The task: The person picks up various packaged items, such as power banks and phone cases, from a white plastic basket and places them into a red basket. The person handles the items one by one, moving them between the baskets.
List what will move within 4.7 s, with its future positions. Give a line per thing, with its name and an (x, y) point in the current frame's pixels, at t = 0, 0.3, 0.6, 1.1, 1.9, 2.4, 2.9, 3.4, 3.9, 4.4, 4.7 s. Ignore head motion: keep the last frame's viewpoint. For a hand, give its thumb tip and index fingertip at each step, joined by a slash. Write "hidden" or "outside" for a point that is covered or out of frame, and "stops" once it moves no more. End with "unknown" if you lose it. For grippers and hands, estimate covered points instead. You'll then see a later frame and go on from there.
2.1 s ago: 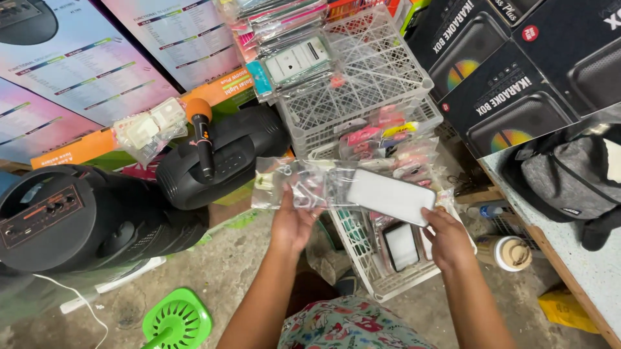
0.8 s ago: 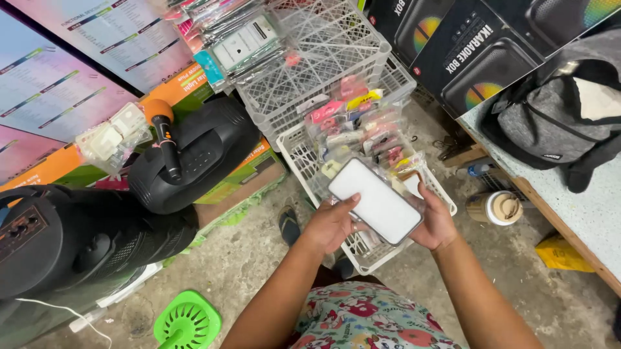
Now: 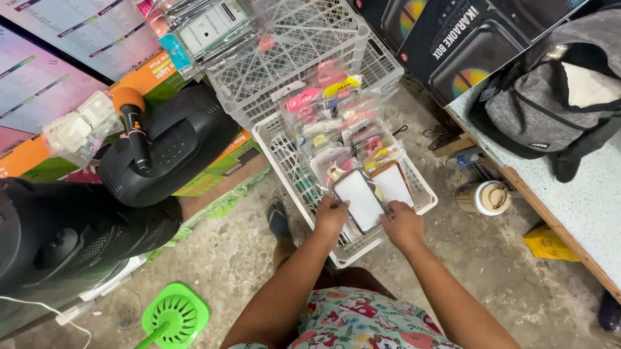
green-rimmed phone case: (210, 27) (210, 27) (210, 27) (210, 27) (210, 27) (229, 48) (218, 50) (217, 77) (237, 125) (268, 151) (289, 161)
clear sleeve with teal header: (202, 31) (202, 31) (202, 31) (202, 31) (202, 31) (221, 53) (211, 54) (208, 79) (226, 125) (257, 150) (278, 159)
left hand: (348, 201)/(343, 203) (349, 204)/(340, 205) (353, 209)/(343, 211) (349, 206)/(332, 199) (212, 102)/(226, 100) (209, 94)/(207, 95) (212, 92)/(211, 93) (203, 95)/(209, 89) (248, 136)/(248, 131) (263, 156)/(265, 149) (248, 162)/(277, 152)
right hand: (382, 215)/(389, 208) (383, 222)/(389, 215) (378, 227)/(383, 219) (376, 199)/(380, 200) (272, 46)/(276, 35) (263, 34)/(275, 34) (249, 36)/(262, 35) (273, 77)/(277, 73) (302, 136)/(282, 125) (327, 162)/(325, 159) (344, 172)/(343, 167)

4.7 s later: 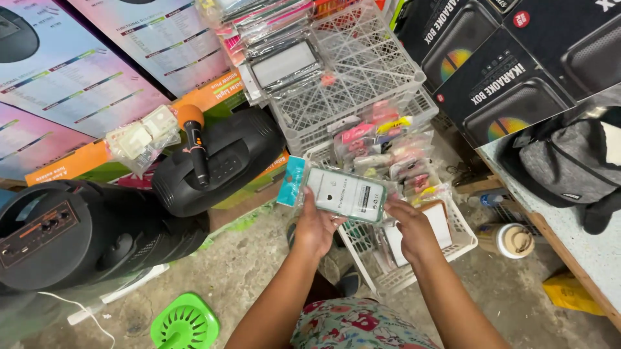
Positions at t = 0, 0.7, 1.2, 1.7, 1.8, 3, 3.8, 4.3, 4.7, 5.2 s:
green-rimmed phone case: (345, 194) (379, 215) (405, 230) (401, 215) (392, 216) (434, 220) (435, 223) (435, 212) stops
clear sleeve with teal header: (335, 191) (359, 206) (337, 201) (366, 213) (380, 216) (431, 212) (435, 214) (433, 197) stops
left hand: (305, 190)/(329, 183) (314, 199)/(338, 186) (299, 193)/(314, 177) (327, 195)/(349, 186) (334, 199)/(363, 187) (416, 218)/(400, 207) (413, 223)/(407, 210) (323, 167)/(327, 157) (280, 133)/(284, 129) (267, 119)/(269, 116)
right hand: (389, 209)/(387, 203) (416, 229)/(412, 222) (438, 243)/(437, 241) (433, 238)/(425, 236) (419, 236)/(416, 234) (439, 231)/(446, 217) (443, 234)/(453, 219) (434, 160)/(439, 154) (363, 107)/(368, 94) (318, 82)/(331, 70)

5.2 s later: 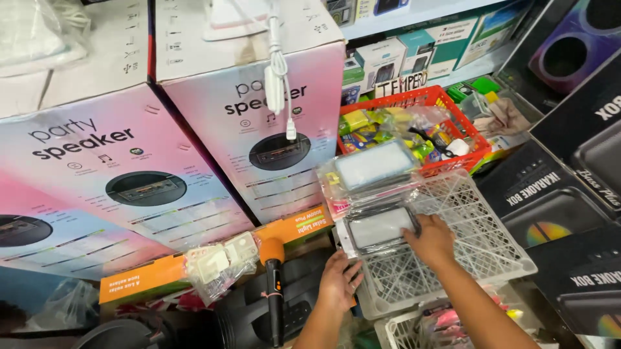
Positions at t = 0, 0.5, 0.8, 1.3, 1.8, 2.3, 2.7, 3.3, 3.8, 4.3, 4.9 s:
black-rimmed phone case: (381, 229) (374, 231) (376, 234) (403, 273) outside outside outside outside outside outside outside
clear sleeve with white header: (376, 231) (369, 232) (371, 235) (397, 273) outside outside outside outside outside outside outside
left hand: (344, 258)/(344, 252) (352, 254)/(348, 252) (345, 253)/(344, 251) (355, 284)/(363, 275) outside/(408, 340) outside outside outside outside outside outside
right hand: (403, 232)/(417, 220) (412, 222)/(413, 220) (406, 230)/(412, 222) (440, 276)/(449, 264) outside/(477, 347) outside outside outside outside outside outside

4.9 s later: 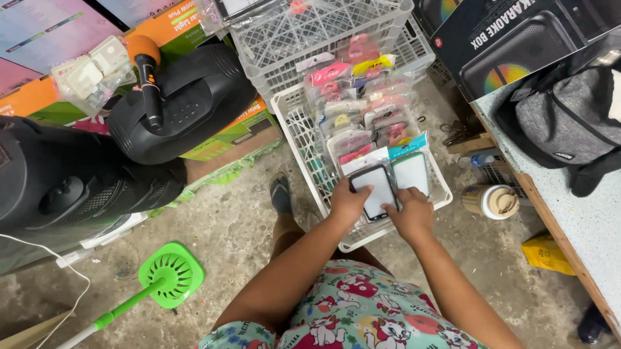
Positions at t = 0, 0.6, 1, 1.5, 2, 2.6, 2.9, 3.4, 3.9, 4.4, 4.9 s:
black-rimmed phone case: (375, 193) (372, 192) (366, 203) stops
black-rimmed phone case: outside outside outside outside outside (261, 33) (263, 34) (250, 63) (261, 108) (285, 137) (317, 163)
clear sleeve with printed header: outside outside outside outside outside (253, 36) (255, 35) (242, 62) (254, 105) (278, 134) (310, 158)
left hand: (371, 187)/(363, 184) (361, 194)/(353, 186) (346, 184)/(338, 179) (273, 135)/(280, 131) (236, 83)/(250, 82) (239, 78)/(255, 80) (241, 75)/(251, 78) (252, 72)/(263, 71) (273, 117)/(279, 113) (279, 132)/(290, 130) (292, 150)/(309, 148)
right hand: (384, 207)/(396, 194) (387, 209)/(399, 202) (398, 192)/(407, 199) (363, 107)/(371, 109) (300, 30)/(308, 7) (293, 39)/(311, 22) (304, 37)/(313, 37) (301, 79)/(303, 75) (317, 125)/(316, 112) (336, 164)/(337, 151) (365, 188)/(362, 183)

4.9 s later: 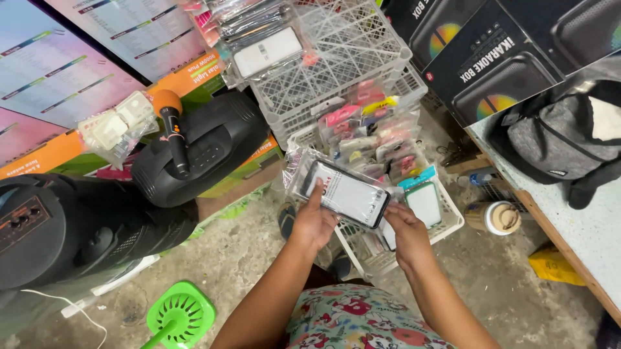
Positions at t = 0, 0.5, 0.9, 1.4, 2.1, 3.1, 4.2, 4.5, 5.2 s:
black-rimmed phone case: (344, 194) (369, 207) (393, 216) (373, 205) (389, 214) (388, 221) hidden hidden hidden
clear sleeve with printed header: (337, 189) (336, 191) (305, 179) (358, 196) (384, 202) (386, 211) hidden hidden hidden
left hand: (319, 183)/(333, 180) (315, 180)/(334, 177) (285, 171)/(302, 165) (320, 186)/(357, 181) (390, 213)/(391, 205) (365, 218)/(359, 211) (237, 119)/(236, 116) (239, 103)/(241, 98) (240, 103)/(246, 101)
right hand: (388, 214)/(384, 210) (413, 221)/(404, 220) (421, 236)/(415, 226) (401, 228)/(397, 222) (408, 228)/(414, 216) (405, 238)/(418, 220) (327, 92)/(333, 76) (308, 64)/(322, 52) (314, 59)/(316, 57)

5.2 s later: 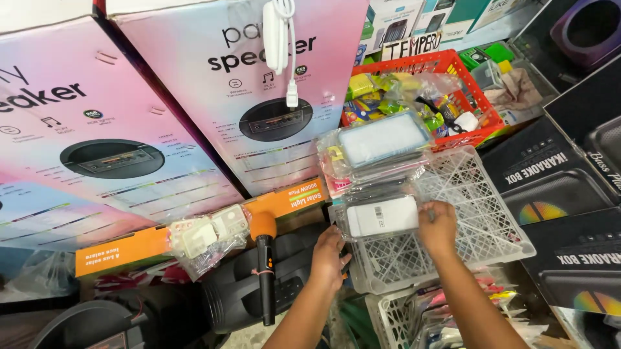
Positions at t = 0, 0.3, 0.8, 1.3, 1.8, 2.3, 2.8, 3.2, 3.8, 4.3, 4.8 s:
gray-rimmed phone case: (382, 216) (381, 225) (421, 305) outside outside outside outside outside outside outside outside
clear sleeve with barcode: (376, 217) (374, 225) (410, 302) outside outside outside outside outside outside outside outside
left hand: (337, 235)/(338, 228) (333, 237)/(334, 230) (381, 295)/(385, 281) (407, 343)/(404, 330) outside/(417, 345) outside outside/(388, 332) outside outside outside outside
right hand: (423, 209)/(425, 207) (416, 224)/(422, 222) (451, 304)/(455, 293) outside outside outside outside outside outside outside outside

